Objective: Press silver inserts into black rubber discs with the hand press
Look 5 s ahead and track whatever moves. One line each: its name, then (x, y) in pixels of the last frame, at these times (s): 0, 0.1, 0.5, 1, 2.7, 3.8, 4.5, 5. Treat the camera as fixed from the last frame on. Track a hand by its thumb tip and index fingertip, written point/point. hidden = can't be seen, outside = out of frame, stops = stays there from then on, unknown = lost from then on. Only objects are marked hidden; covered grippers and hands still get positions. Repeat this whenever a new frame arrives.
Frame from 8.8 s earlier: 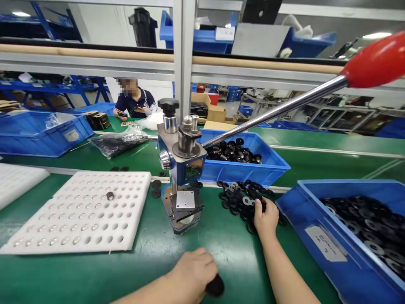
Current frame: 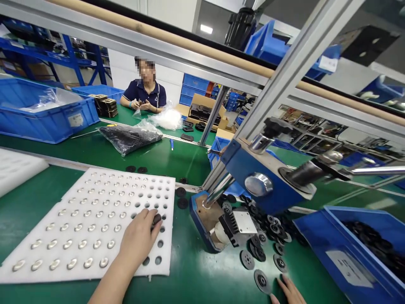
silver metal insert: (156, 220) (158, 219) (155, 212) (143, 221) (242, 289) (245, 280) (235, 278) (228, 276)
black rubber disc: (262, 281) (262, 281) (262, 281) (262, 281) hidden (245, 282) (236, 279) (229, 277)
black rubber disc: (247, 259) (247, 259) (247, 259) (247, 259) (247, 259) (247, 259) (248, 271) (248, 281)
left hand: (158, 218)/(159, 214) (159, 218)/(159, 212) (157, 217)/(153, 211) (150, 225)/(145, 213) outside/(240, 293) (257, 298)/(241, 288) unknown

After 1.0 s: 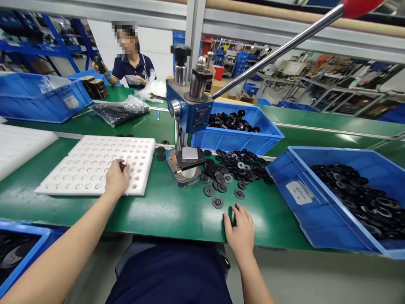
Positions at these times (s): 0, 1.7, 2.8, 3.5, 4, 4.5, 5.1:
silver metal insert: (122, 165) (198, 206) (196, 196) (188, 195) (182, 194) (182, 195) (185, 195)
black rubber disc: (218, 203) hidden (195, 196) (187, 195) (182, 194) (181, 194) (185, 195)
black rubber disc: (209, 191) (209, 191) (209, 191) (207, 197) (206, 202) (208, 203) (209, 202)
left hand: (127, 168)/(124, 161) (199, 211)/(198, 209) (196, 200)/(195, 204) unknown

